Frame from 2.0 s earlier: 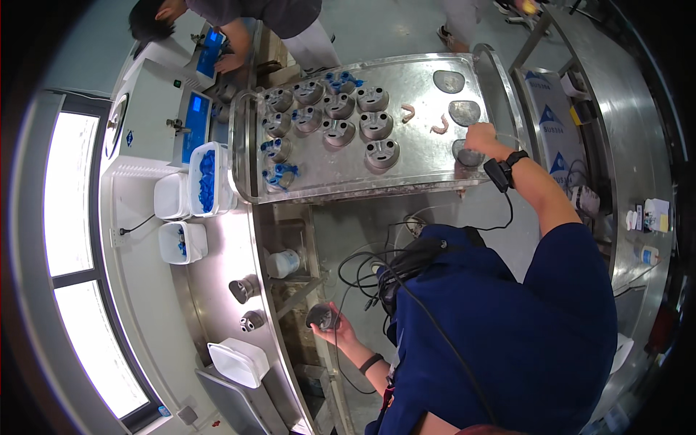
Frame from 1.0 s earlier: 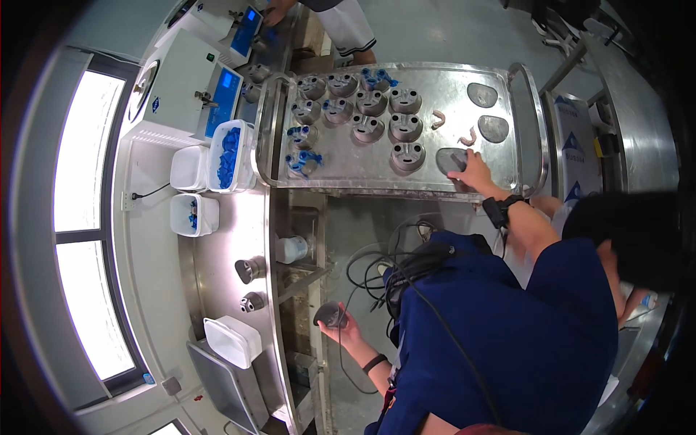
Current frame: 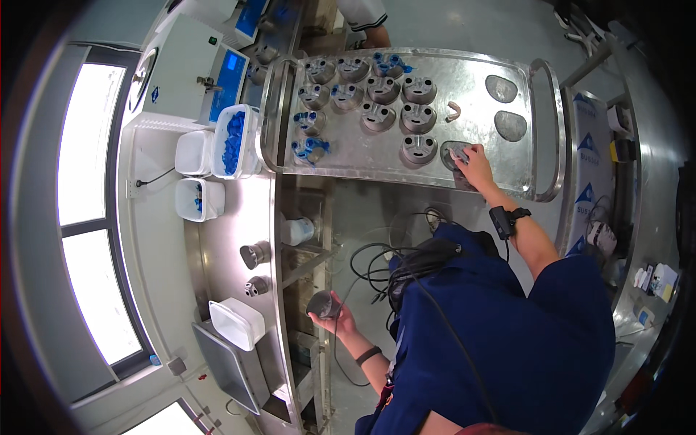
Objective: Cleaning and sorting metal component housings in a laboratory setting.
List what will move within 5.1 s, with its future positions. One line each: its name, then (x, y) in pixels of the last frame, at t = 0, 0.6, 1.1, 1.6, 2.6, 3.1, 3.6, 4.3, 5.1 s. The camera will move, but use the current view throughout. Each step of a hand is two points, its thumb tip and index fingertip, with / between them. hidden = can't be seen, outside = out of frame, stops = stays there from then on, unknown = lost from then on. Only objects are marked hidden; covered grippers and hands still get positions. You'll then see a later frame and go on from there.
metal flask housing with holes: (322, 306) (301, 210) (391, 185) (296, 230) (349, 234) (403, 176) (457, 156) stops
small gray tube: (460, 154) (489, 161) (435, 212) (386, 236) (413, 186) (423, 167) hidden hidden (491, 131)
left hand: (308, 313)/(315, 299) (282, 216)/(300, 197) (401, 187)/(398, 172) (275, 236)/(276, 218) (303, 270)/(306, 233) (306, 238)/(318, 209) (315, 286)/(322, 271) (320, 283)/(327, 270) (327, 277)/(334, 265)
right hand: (458, 161)/(464, 151) (475, 161)/(475, 148) (431, 222)/(418, 189) (381, 243)/(406, 232) (340, 224)/(342, 225) (410, 201)/(396, 166) (457, 171)/(464, 139) (456, 169)/(461, 140) (479, 140)/(485, 125)

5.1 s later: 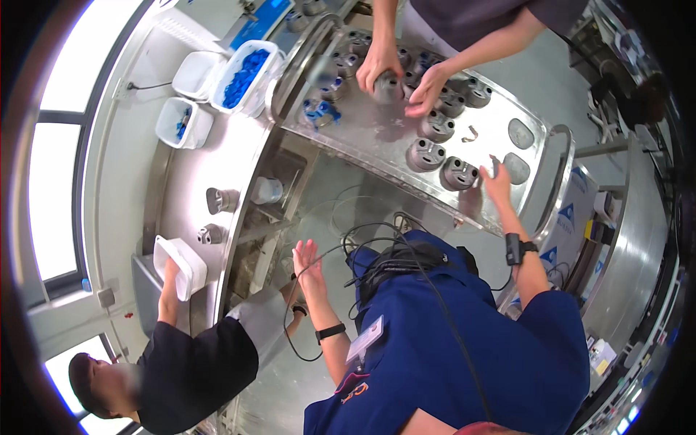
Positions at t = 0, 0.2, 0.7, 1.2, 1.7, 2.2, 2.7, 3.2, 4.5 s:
pink dental arch model: (471, 135) (471, 135) (411, 143) (333, 159) hidden hidden hidden hidden (505, 168)
small gray tube: (495, 164) (477, 139) (491, 121) (345, 177) (337, 196) (330, 212) hidden hidden hidden
left hand: (293, 253)/(301, 242) (287, 269)/(295, 259) (252, 305)/(236, 258) (298, 173)/(321, 154) (264, 215)/(288, 221) (273, 216)/(281, 208) (286, 216)/(293, 216) (277, 251)/(280, 240) (279, 286)/(281, 280)
right hand: (481, 168)/(491, 156) (474, 147)/(477, 134) (480, 122)/(480, 118) (334, 183)/(330, 171) (324, 213)/(343, 202) (318, 224)/(334, 207) (328, 224)/(346, 208) (479, 155)/(483, 160) (520, 163)/(521, 168)

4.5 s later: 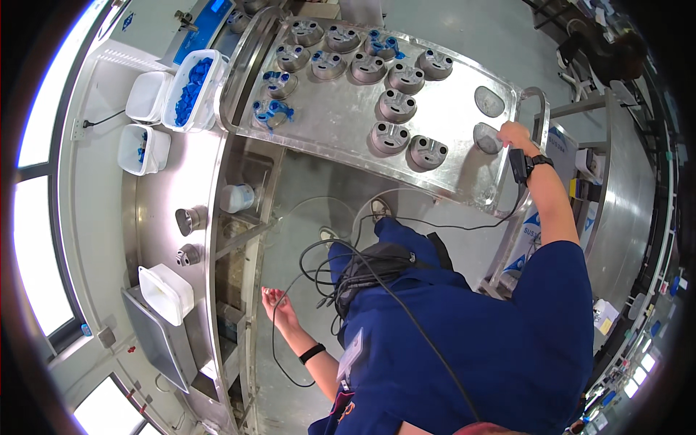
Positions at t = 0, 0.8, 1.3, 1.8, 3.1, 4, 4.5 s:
metal flask housing with holes: (191, 220) (191, 220) (191, 220) (191, 220) (191, 220) (184, 219) (177, 256)
flat gray base plate: (487, 138) (482, 137) (485, 138) (423, 123) (428, 121) (435, 118) (435, 118)
pink dental arch model: (487, 140) (481, 138) (484, 139) (424, 123) (429, 123) (435, 120) (435, 120)
left hand: (262, 294)/(264, 287) (285, 301)/(288, 296) (299, 311)/(302, 308) (271, 309)/(271, 301) (321, 312)/(326, 307) (203, 215)/(179, 222) (184, 263)/(185, 250)
right hand: (503, 134)/(504, 139) (491, 158)/(491, 127) (489, 156)/(494, 127) (430, 139)/(432, 111) (430, 130)/(433, 122) (489, 176)/(487, 174) (382, 147)/(387, 150)

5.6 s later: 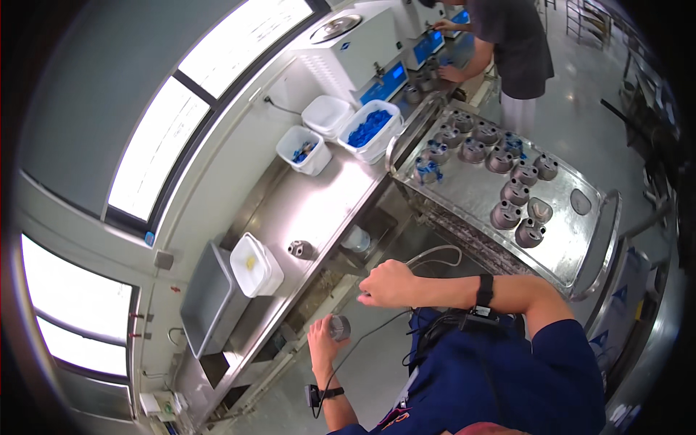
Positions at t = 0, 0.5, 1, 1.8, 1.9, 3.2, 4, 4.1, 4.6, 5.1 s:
metal flask housing with holes: (338, 327) (342, 320) (335, 332) (337, 332) (338, 331) (357, 320) (354, 327) stops
left hand: (346, 342)/(330, 317) (358, 327)/(328, 309) (314, 336)/(322, 322) (327, 345)/(329, 328) (329, 343)/(330, 327) (335, 324)/(346, 306) (329, 333)/(344, 312) (333, 333)/(347, 312) (327, 340)/(339, 318) (326, 322)/(340, 306)
right hand: (363, 305)/(375, 296) (385, 304)/(394, 294) (391, 310)/(399, 301) (407, 302)/(414, 293) (407, 301)/(415, 292) (413, 299)/(420, 290) (415, 310)/(422, 299) (411, 310)/(418, 299) (400, 306)/(409, 297) (411, 301)/(418, 291)

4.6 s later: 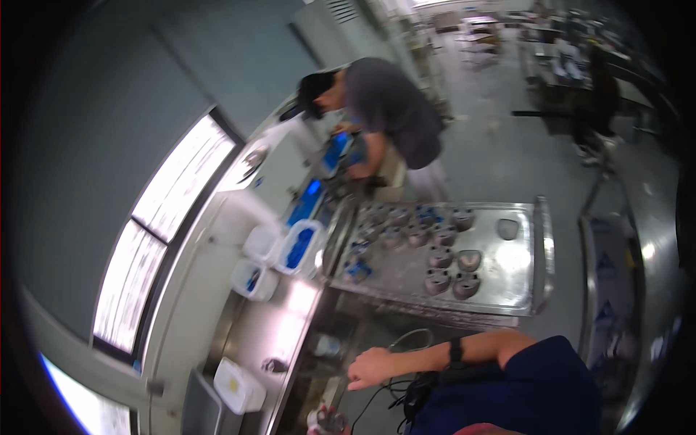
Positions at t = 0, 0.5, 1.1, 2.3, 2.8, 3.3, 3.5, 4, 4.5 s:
metal flask housing with holes: (327, 420) (325, 415) (322, 410) (294, 354) (308, 352) (321, 350) (342, 337) (443, 263) (467, 256)
left hand: (308, 431)/(314, 412) (305, 417)/(316, 402) (312, 421)/(309, 400) (275, 367)/(285, 344) (328, 360)/(282, 341) (340, 362)/(285, 331) (355, 354)/(298, 317) (332, 367)/(302, 351) outside
right hand: (351, 389)/(360, 380) (359, 383)/(366, 374) (358, 375)/(366, 368) (356, 351)/(367, 341) (353, 356)/(365, 347) (350, 343)/(362, 337) (361, 357)/(345, 323) (452, 280)/(452, 255) (474, 267)/(476, 249)

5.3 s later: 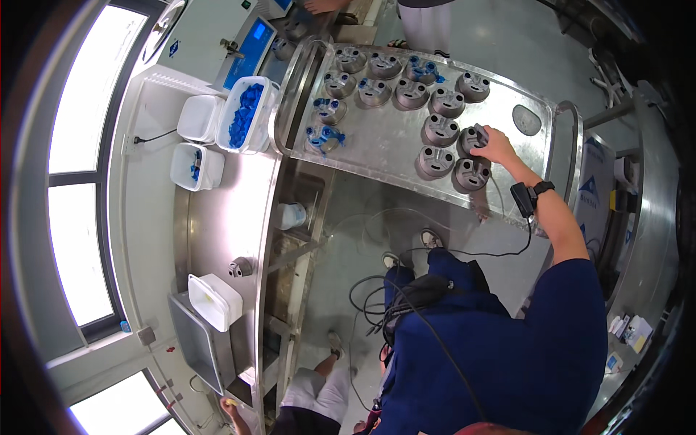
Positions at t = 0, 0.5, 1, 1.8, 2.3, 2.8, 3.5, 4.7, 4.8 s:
small gray tube: hidden hidden hidden hidden hidden hidden (381, 229) (287, 226) (267, 230)
left hand: (375, 348)/(380, 345) (383, 337)/(387, 336) (360, 394)/(357, 393) (363, 351)/(366, 346) (413, 320)/(418, 317) (395, 340)/(398, 336) (418, 329)/(421, 323) (403, 338)/(403, 337) (403, 336)/(406, 333)
right hand: (473, 152)/(482, 131) (478, 149)/(479, 128) (474, 157)/(478, 129) (474, 153)/(479, 123) (449, 187)/(458, 200) (396, 207)/(409, 215) (377, 228)/(393, 232) (282, 236)/(297, 233) (263, 233)/(275, 228)

